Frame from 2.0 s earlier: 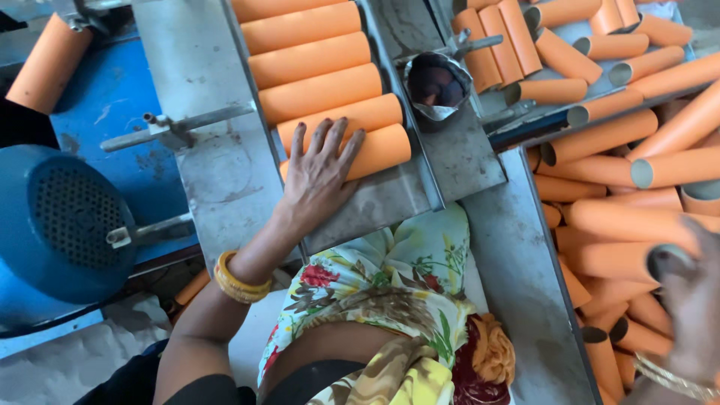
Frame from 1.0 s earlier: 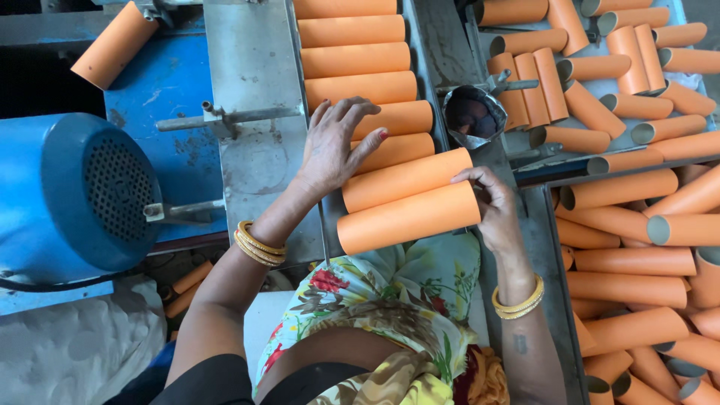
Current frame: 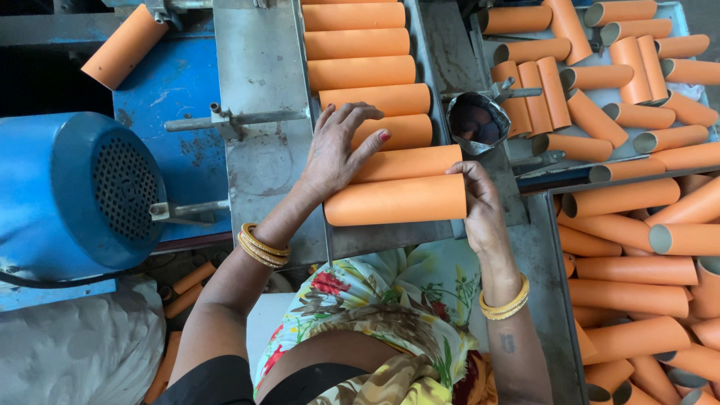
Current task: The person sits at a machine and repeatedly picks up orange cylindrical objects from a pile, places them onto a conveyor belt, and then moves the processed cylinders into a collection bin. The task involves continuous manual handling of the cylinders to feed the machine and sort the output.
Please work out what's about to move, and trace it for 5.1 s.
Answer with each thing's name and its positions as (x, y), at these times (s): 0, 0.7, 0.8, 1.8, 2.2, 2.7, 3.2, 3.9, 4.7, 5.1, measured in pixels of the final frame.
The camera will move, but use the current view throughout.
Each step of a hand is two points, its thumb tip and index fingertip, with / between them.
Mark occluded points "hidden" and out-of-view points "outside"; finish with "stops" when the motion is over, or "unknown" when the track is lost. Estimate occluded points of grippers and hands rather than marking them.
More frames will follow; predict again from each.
orange cardboard tube: (377, 134) (377, 130) (377, 125) (379, 69) stops
pair of orange cardboard tubes: (396, 183) (398, 188) (399, 186) (393, 153) (379, 147) (379, 111) (378, 114) (371, 93) (365, 65) (365, 65)
orange cardboard tube: hidden hidden hidden hidden (622, 195) (622, 195) (622, 195) (597, 206) (537, 206) (385, 118)
left hand: (386, 136)/(377, 114) (379, 128)/(373, 113) (379, 128)/(374, 114) (384, 145)/(379, 101) (398, 183)/(394, 123) (386, 155)/(387, 114) (381, 155)/(386, 118) (381, 157)/(380, 121) (470, 227)/(516, 164) (363, 150)/(381, 91)
right hand: (452, 183)/(452, 176) (457, 198)/(454, 186) (457, 200)/(457, 187) (466, 163)/(463, 152) (476, 153)/(477, 141) (639, 204)/(655, 196) (643, 196)/(700, 184) (617, 189)/(663, 178) (593, 245)/(613, 234) outside

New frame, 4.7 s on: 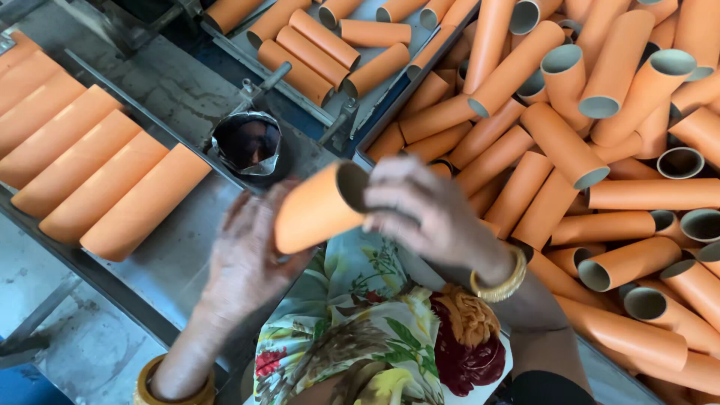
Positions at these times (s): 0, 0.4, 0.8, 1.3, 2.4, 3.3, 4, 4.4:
orange cardboard tube: (321, 207) (169, 210) (157, 207) (124, 226) (66, 152) stops
pair of orange cardboard tubes: hidden hidden hidden (445, 95) (220, 199) (163, 203) (161, 211) (119, 202)
left hand: (305, 254)/(281, 181) (179, 252)/(136, 197) (177, 235)/(139, 202) (205, 254)/(159, 219) (189, 238)/(140, 205) (206, 236)/(162, 193) (207, 236)/(159, 203) (201, 238)/(151, 205)
right hand: (385, 205)/(388, 188) (574, 100)/(564, 67) (521, 95)/(513, 72) (444, 115)/(450, 83) (268, 193)/(267, 184) (436, 125)/(431, 106) (438, 132)/(436, 109) (444, 140)/(447, 108)

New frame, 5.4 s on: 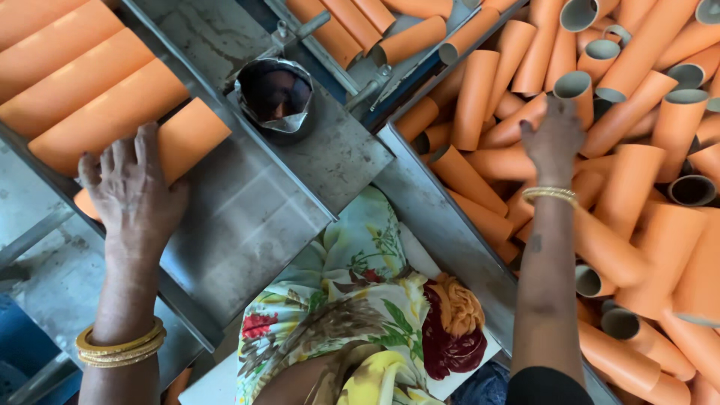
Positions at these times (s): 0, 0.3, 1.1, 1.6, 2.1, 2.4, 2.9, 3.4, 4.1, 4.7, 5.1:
pair of orange cardboard tubes: (133, 135) (133, 136) (111, 125) (82, 140) (9, 162) outside outside outside outside hidden hidden
bunch of orange cardboard tubes: (515, 144) (519, 141) (510, 141) (505, 159) (478, 91) (237, 139) (179, 182) (160, 181) (133, 160) (115, 119) (115, 119)
orange cardboard tube: hidden hidden hidden hidden hidden hidden (468, 279) (468, 279) (514, 236) (493, 194) (299, 205)
left hand: (182, 179)/(148, 131) (183, 179)/(147, 135) (185, 177)/(148, 128) (187, 176)/(139, 133) (146, 173)/(107, 144) (42, 198)/(34, 163) (123, 208)/(67, 179) (153, 231)/(76, 194) (192, 232)/(134, 202) (263, 253)/(226, 196) (270, 239)/(265, 177)
right hand: (520, 125)/(544, 100) (528, 128)/(561, 97) (530, 153)/(525, 129) (510, 146)/(510, 117) (421, 128)/(418, 100) (290, 127)/(279, 111) (211, 134)/(204, 127) (214, 126)/(194, 92) (467, 185)/(484, 152) (484, 195)/(541, 152) (428, 200)/(437, 161)

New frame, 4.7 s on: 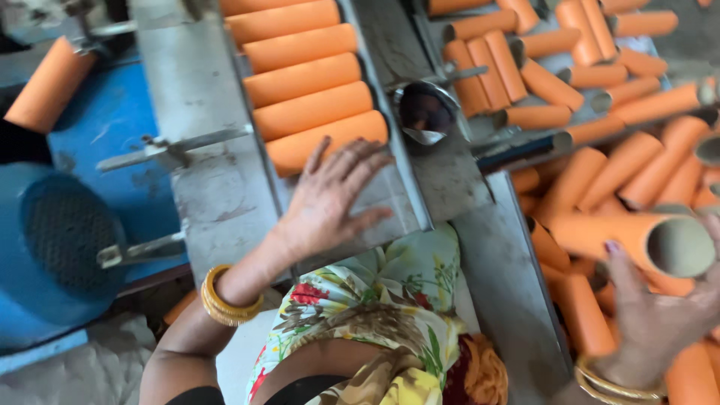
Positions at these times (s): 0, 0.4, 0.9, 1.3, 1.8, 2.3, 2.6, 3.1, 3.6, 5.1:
orange cardboard tube: (630, 240) (437, 188) (347, 140) (314, 100) stops
orange cardboard tube: hidden hidden (543, 236) (608, 242) (455, 223) (342, 129) (345, 138) (342, 139) (315, 109) (333, 60)
pair of orange cardboard tubes: hidden hidden hidden hidden (636, 171) (605, 181) (615, 192) (593, 212) (650, 168) (342, 111)
left hand: (384, 216)/(384, 158) (381, 212)/(409, 159) (325, 166)/(320, 126) (381, 200)/(386, 148) (406, 244)/(439, 188) (323, 164)/(324, 105) (334, 170)/(330, 111) (346, 159)/(328, 107) (339, 131)/(316, 93) (340, 164)/(326, 116)
right hand: (602, 248)/(677, 229) (533, 237)/(557, 207) (529, 241)/(551, 221) (641, 250)/(643, 237) (554, 209)/(548, 197) (579, 171)/(599, 154) (635, 173)/(687, 145) (615, 199)/(637, 178) (690, 203)/(711, 194) (577, 196)/(593, 183)

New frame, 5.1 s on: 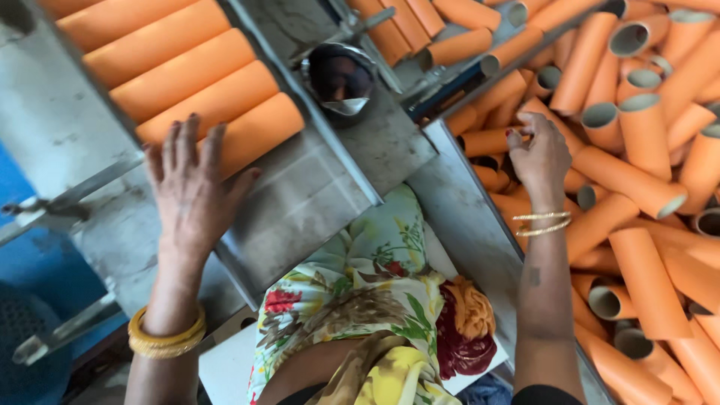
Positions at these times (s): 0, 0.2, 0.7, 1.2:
pair of orange cardboard tubes: (225, 121) (235, 120) (243, 118) (217, 94)
orange cardboard tube: (493, 142) (493, 142) (507, 138) (482, 131)
right hand: (509, 135)/(520, 118) (503, 155)/(513, 127) (468, 143)/(477, 102) (511, 150)/(502, 113)

